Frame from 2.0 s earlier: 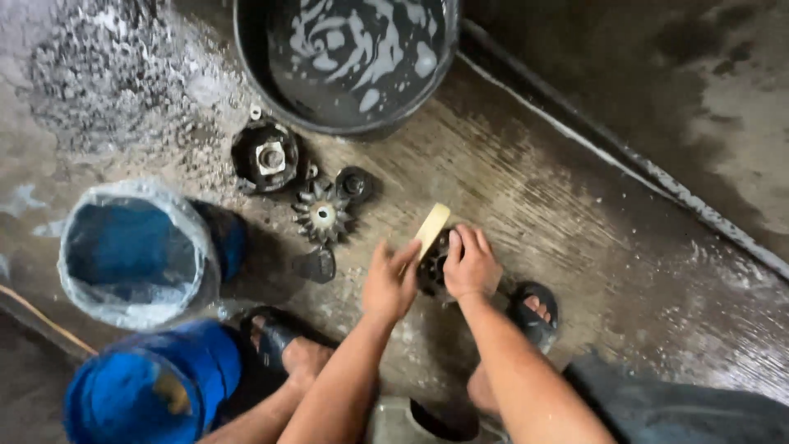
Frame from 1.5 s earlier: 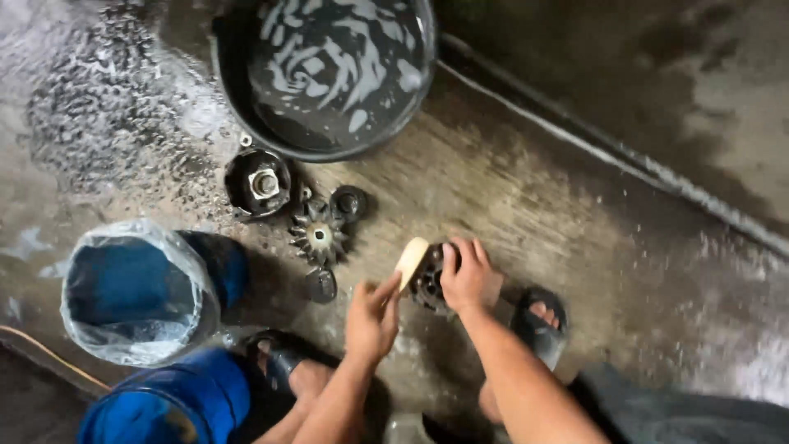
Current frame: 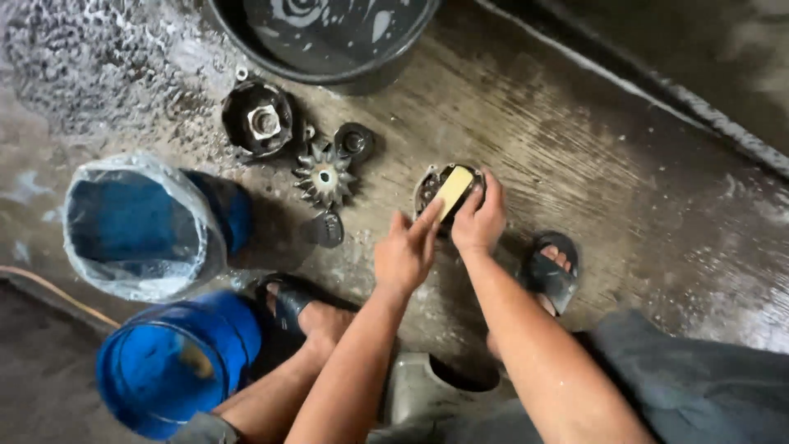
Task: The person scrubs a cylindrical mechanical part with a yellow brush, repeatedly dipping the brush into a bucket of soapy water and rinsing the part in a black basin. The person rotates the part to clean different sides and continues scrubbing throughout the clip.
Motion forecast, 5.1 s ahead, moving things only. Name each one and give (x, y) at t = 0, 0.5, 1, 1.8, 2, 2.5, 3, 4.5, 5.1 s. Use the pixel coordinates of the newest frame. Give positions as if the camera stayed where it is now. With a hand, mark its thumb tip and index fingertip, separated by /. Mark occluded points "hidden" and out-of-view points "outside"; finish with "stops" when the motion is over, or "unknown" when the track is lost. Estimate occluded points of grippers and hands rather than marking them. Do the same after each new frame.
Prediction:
yellow scrub brush: (436, 210) (422, 232) (408, 243) (414, 232) (435, 198) (404, 233) (413, 222) (409, 163) (391, 199)
cylindrical alternator housing with stator windings: (450, 199) (453, 194) (447, 194) (447, 194) (448, 193) (448, 195) (444, 184) (432, 200) (428, 196)
left hand: (435, 226)/(440, 201) (413, 266)/(419, 243) (402, 268)/(409, 243) (404, 260)/(413, 239) (426, 223)/(434, 201) (399, 256)/(398, 230) (417, 247)/(407, 231) (407, 181)/(406, 163) (383, 223)/(385, 204)
right hand: (482, 186)/(486, 169) (481, 180)/(488, 166) (473, 176)/(474, 159) (483, 186)/(481, 163) (482, 191)/(481, 164) (455, 169)/(460, 150) (452, 159)/(464, 143) (443, 182)/(432, 157) (443, 179)/(433, 152)

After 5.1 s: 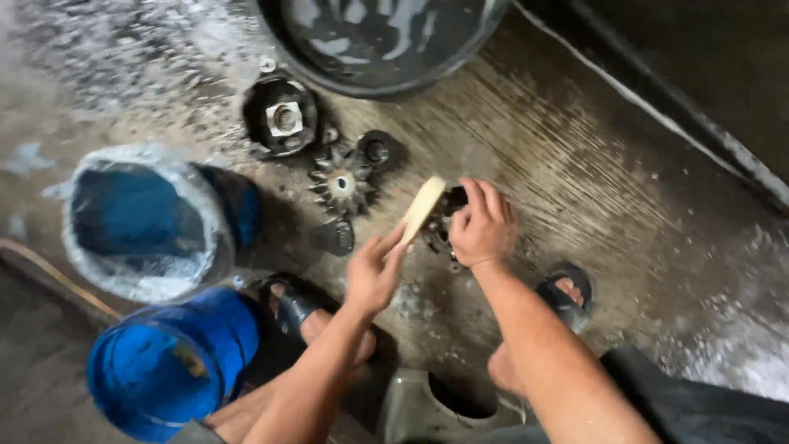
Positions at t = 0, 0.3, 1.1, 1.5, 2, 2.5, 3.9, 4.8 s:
yellow scrub brush: (411, 221) (439, 163) (434, 266) (437, 270) (432, 261) (432, 287) (419, 283) (492, 221)
cylindrical alternator housing with stator windings: (451, 223) (455, 215) (459, 224) (463, 223) (459, 223) (460, 226) (476, 233) (470, 218)
left hand: (400, 246)/(403, 225) (433, 194)/(436, 179) (422, 296)/(432, 271) (429, 298)/(436, 272) (428, 287)/(433, 264) (426, 314)/(426, 289) (425, 309)/(414, 279) (488, 247)/(492, 219)
right hand: (469, 207)/(462, 178) (466, 207)/(462, 177) (502, 212)/(492, 191) (502, 213)/(494, 192) (499, 215)/(490, 192) (496, 219)/(493, 198) (517, 215)/(521, 220) (507, 204)/(507, 203)

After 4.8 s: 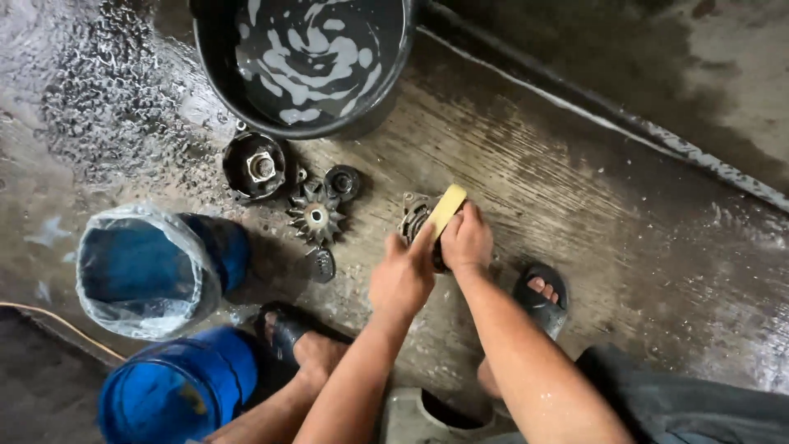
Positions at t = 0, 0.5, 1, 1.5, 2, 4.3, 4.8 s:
yellow scrub brush: (433, 226) (403, 239) (409, 239) (409, 200) (410, 206) hidden (369, 249)
cylindrical alternator housing with stator windings: (430, 229) (413, 238) (407, 237) (412, 231) (397, 223) hidden (396, 233)
left hand: (431, 249)/(433, 224) (408, 267)/(396, 240) (406, 269)/(405, 242) (401, 235)/(405, 202) (413, 232)/(413, 205) unknown
right hand: (460, 212)/(462, 211) (450, 226)/(456, 207) (442, 211)/(439, 201) (410, 272)/(430, 198) (409, 221)/(412, 207) (393, 230)/(407, 199) (401, 253)/(424, 204)

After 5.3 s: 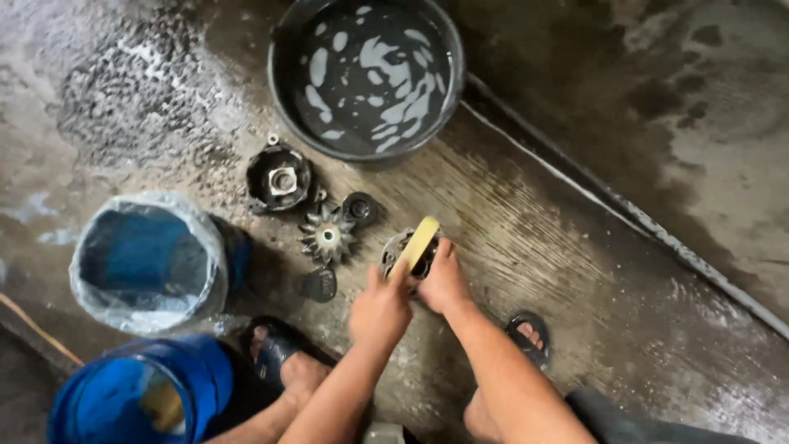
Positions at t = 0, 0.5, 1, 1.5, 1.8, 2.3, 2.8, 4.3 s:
yellow scrub brush: (411, 254) (413, 254) (423, 244) (416, 276) (433, 239) (420, 251) (381, 250) (381, 213)
cylindrical alternator housing with stator windings: (412, 259) (415, 260) (419, 259) (418, 259) (407, 256) (414, 260) (416, 262) (434, 241)
left hand: (404, 286)/(406, 260) (412, 283)/(412, 257) (428, 268)/(421, 247) (420, 306)/(414, 283) (449, 252)/(437, 241) (418, 280)/(419, 252) (377, 279)/(371, 265) (392, 141)/(390, 137)
right hand: (429, 274)/(440, 247) (433, 274)/(442, 244) (448, 257)/(441, 249) (417, 278)/(443, 248) (434, 261)/(431, 254) (418, 277)/(438, 250) (408, 280)/(440, 242) (425, 252)/(454, 214)

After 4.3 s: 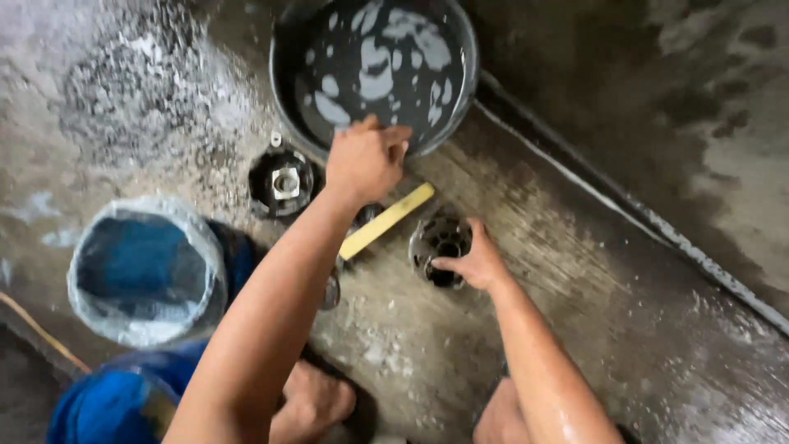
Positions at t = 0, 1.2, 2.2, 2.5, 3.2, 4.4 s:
yellow scrub brush: (386, 221) (386, 221) (386, 221) (386, 221) (386, 221) (116, 299)
cylindrical alternator housing with stator windings: (443, 249) (439, 239) (439, 239) (458, 229) (506, 254) (501, 267)
left hand: (400, 145)/(398, 141) (431, 120)/(417, 131) (445, 214)/(432, 224) (429, 215)/(424, 214) (507, 287)/(501, 280) (135, 297)/(115, 307)
right hand: (433, 261)/(464, 220) (407, 256)/(458, 213) (421, 249)/(445, 210) (437, 247)/(469, 197) (511, 229)/(533, 224) (487, 249)/(507, 228)

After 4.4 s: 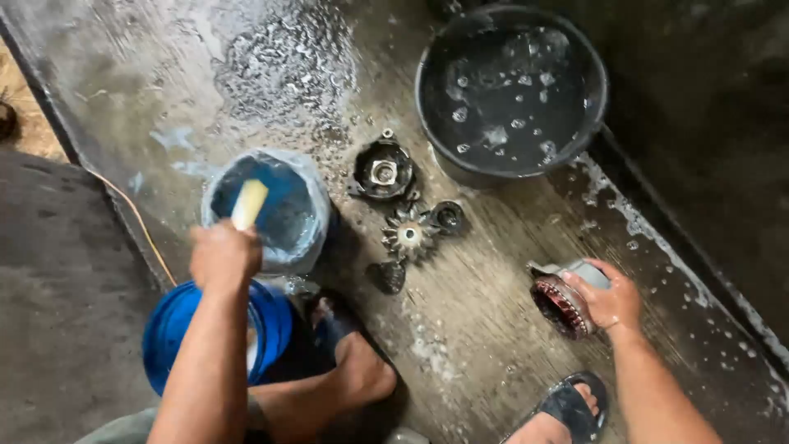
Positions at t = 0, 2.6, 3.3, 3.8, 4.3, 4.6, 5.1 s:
yellow scrub brush: (242, 220) (452, 347) (490, 302) (498, 308) (510, 336) (492, 303) (494, 321)
cylindrical alternator housing with stator windings: (572, 297) (557, 326) (553, 300) (556, 302) (540, 300) (542, 297) (545, 288)
left hand: (254, 223)/(235, 227) (462, 357)/(465, 353) (500, 319)/(517, 302) (518, 301)/(530, 292) (523, 337)/(518, 336) (518, 302)/(511, 301) (511, 326)/(517, 315)
right hand: (564, 275)/(586, 263) (587, 306)/(601, 313) (570, 273)/(583, 278) (575, 271)/(609, 272) (535, 305)/(565, 269) (534, 289)/(558, 262) (539, 294)/(560, 264)

